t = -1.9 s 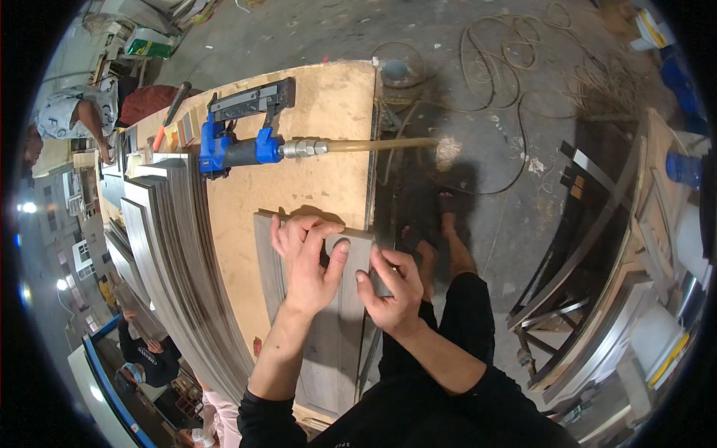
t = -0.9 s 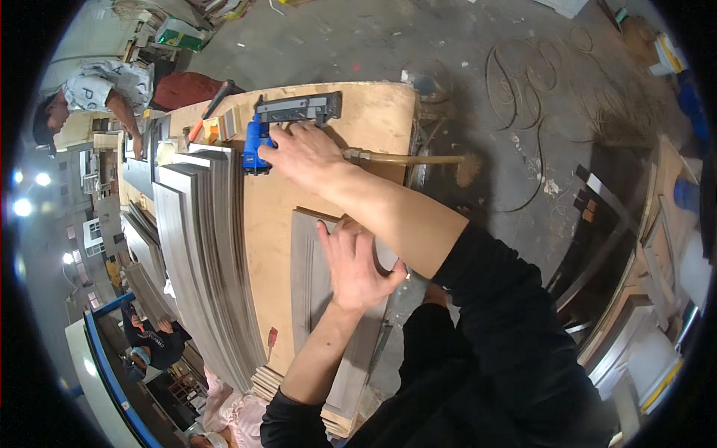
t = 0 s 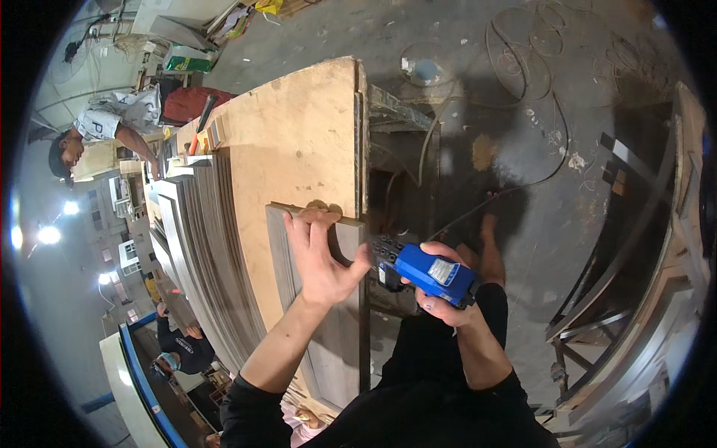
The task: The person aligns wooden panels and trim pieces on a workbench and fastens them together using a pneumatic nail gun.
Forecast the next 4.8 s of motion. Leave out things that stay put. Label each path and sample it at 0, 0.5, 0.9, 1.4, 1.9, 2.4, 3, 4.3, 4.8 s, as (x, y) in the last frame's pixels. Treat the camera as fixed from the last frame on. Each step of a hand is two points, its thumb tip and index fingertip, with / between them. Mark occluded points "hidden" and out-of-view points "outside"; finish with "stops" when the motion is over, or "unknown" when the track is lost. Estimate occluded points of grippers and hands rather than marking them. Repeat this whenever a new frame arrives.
blue pneumatic nail gun: (428, 272) (426, 269) (456, 248) (289, 115) (281, 122) (281, 122) (281, 122) (284, 122) (394, 119)
grey wooden panel with trim frame: (327, 319) (328, 320) (324, 322) (341, 321) (339, 332) (353, 348) (319, 341) stops
left hand: (365, 246)/(337, 214) (362, 245)/(335, 214) (369, 240)/(340, 211) (383, 351)/(360, 339) (382, 377)/(364, 371) (380, 394)/(357, 385) (350, 252)/(337, 251) (376, 244)/(335, 249) (386, 254)/(343, 254)
right hand: (423, 305)/(424, 242) (416, 299)/(417, 242) (445, 281)/(449, 206) (287, 151)/(252, 134) (345, 213)/(317, 180) (400, 257)/(381, 216) (386, 265)/(360, 232) (293, 149)/(257, 137) (391, 141)/(379, 102)

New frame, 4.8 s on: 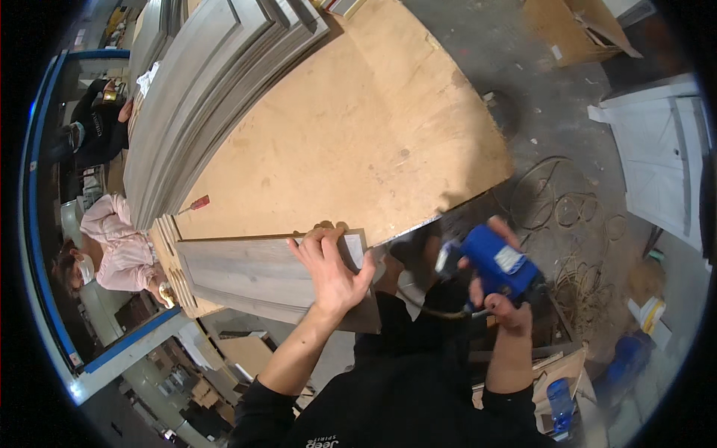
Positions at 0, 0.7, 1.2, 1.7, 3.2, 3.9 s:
blue pneumatic nail gun: (491, 262) (419, 260) (418, 260) (435, 229) hidden (358, 116)
grey wooden panel with trim frame: (267, 276) (280, 269) (280, 271) (261, 284) (324, 341) (272, 274)
left hand: (367, 254)/(340, 226) (361, 262)/(332, 233) (358, 262)/(334, 233) (368, 254)/(335, 225) (320, 377)/(316, 367) (212, 256)/(220, 257)
right hand: (485, 301)/(491, 218) (425, 288)/(402, 237) (423, 290)/(402, 236) (425, 269)/(407, 176) (309, 300)/(316, 284) (340, 285)/(336, 275)

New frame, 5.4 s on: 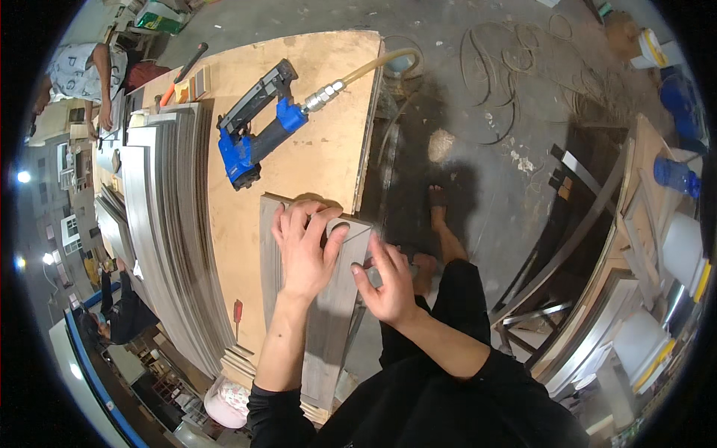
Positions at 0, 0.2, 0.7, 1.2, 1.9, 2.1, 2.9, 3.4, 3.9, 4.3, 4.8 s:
blue pneumatic nail gun: (258, 129) (258, 129) (258, 129) (258, 129) (358, 175) (444, 233) (413, 267) (448, 243) (304, 98) (292, 93) (292, 93)
grey wooden panel with trim frame: (317, 308) (315, 305) (312, 308) (313, 309) (315, 318) (314, 317) (322, 315) (316, 317) (313, 303) (315, 319) (319, 328)
left hand: (343, 228)/(337, 209) (345, 231)/(338, 213) (367, 253)/(341, 210) (366, 248)/(343, 212) (367, 243)/(344, 211) (364, 241)/(340, 207) (363, 240)/(335, 208) (363, 240)/(339, 204) (360, 336)/(333, 324) (354, 359)/(330, 353) (343, 358)/(315, 348)
right hand: (355, 269)/(372, 232) (355, 270)/(370, 235) (379, 264)/(373, 235) (283, 133)/(257, 127) (353, 241)/(338, 112) (432, 271)/(430, 193) (408, 295)/(404, 242) (428, 276)/(440, 207) (306, 115)/(260, 87) (335, 204)/(310, 168) (385, 231)/(374, 186)

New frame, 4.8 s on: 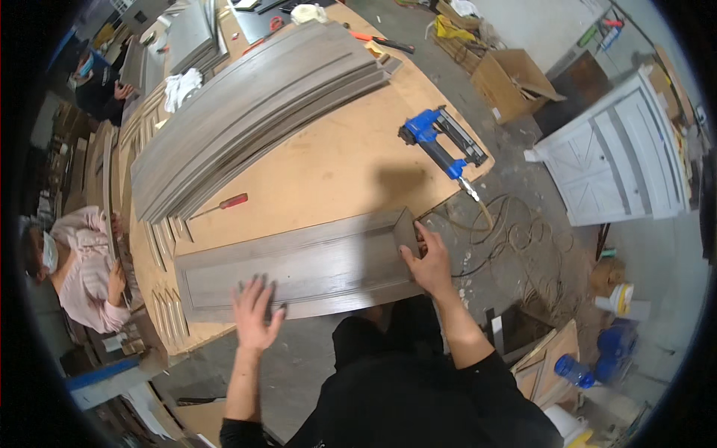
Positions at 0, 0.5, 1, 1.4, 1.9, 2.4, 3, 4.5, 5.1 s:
grey wooden panel with trim frame: (297, 272) (316, 266) (320, 261) (319, 263) (321, 267) (330, 261) (333, 262) (328, 257) (326, 259)
left hand: (282, 311)/(271, 286) (389, 223)/(384, 213) (387, 226)/(383, 215) (407, 235)/(384, 211) (413, 244)/(393, 216) (397, 236)/(392, 219) (404, 242)/(394, 218) (398, 236)/(394, 221) (412, 249)/(395, 219)
right hand: (404, 250)/(420, 223) (394, 250)/(406, 222) (398, 251)/(407, 222) (415, 243)/(401, 237) (425, 258)/(412, 247) (410, 262)/(409, 237) (421, 253)/(410, 237) (412, 255)/(412, 233) (449, 199)/(446, 187)

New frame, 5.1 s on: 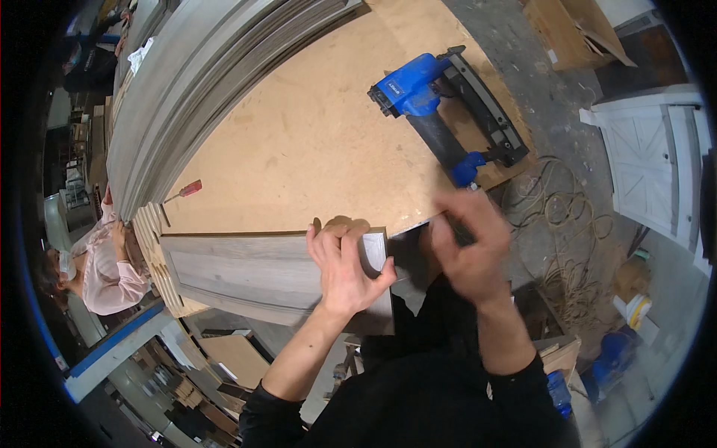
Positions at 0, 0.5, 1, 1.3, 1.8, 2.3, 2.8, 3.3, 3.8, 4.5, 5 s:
blue pneumatic nail gun: (446, 112) (487, 147) (453, 263) (441, 258) (441, 256) (492, 255) (422, 77) (416, 72) stops
grey wooden panel with trim frame: (263, 278) (268, 281) (288, 276) (296, 275) (293, 276) (264, 285) (245, 280) (260, 249) (273, 240) (288, 238) (351, 195)
left hand: (387, 262)/(364, 225) (383, 257)/(362, 220) (374, 264)/(354, 228) (374, 266)/(350, 230) (375, 264)/(353, 230) (378, 255)/(358, 222) (344, 270)/(308, 255) (306, 277)/(313, 268) (275, 262)/(277, 249) (209, 243)/(198, 243) (210, 227)/(210, 229)
right hand: (442, 219)/(441, 200) (483, 203)/(530, 120) (458, 290)/(441, 238) (447, 287)/(422, 236) (447, 284)/(423, 233) (478, 288)/(477, 222) (403, 106)/(395, 61) (400, 212)/(407, 174) (421, 194)/(438, 162) (420, 207)/(447, 182) (427, 191)/(448, 165)

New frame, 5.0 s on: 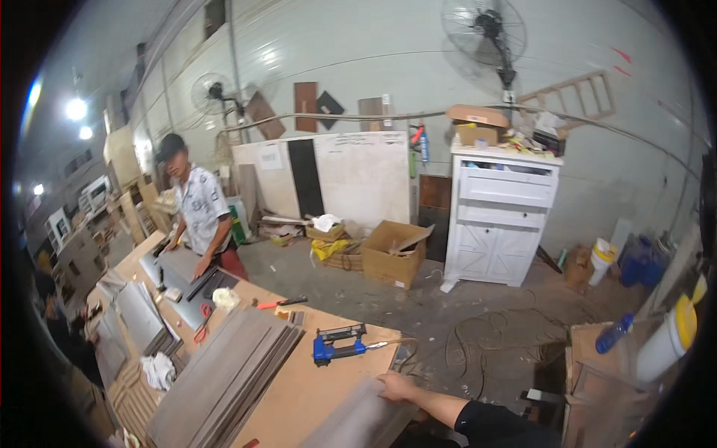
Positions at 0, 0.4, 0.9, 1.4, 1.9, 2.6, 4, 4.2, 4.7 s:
grey wooden panel with trim frame: (353, 423) outside outside outside (280, 447) (287, 445) outside stops
right hand: (383, 387)/(382, 372) (379, 394)/(379, 378) (344, 348)/(333, 353) (337, 349)/(334, 348) (336, 344)/(334, 343) (352, 357)/(345, 352) (376, 389)/(365, 382) (375, 391)/(365, 383) (351, 372)/(354, 370)

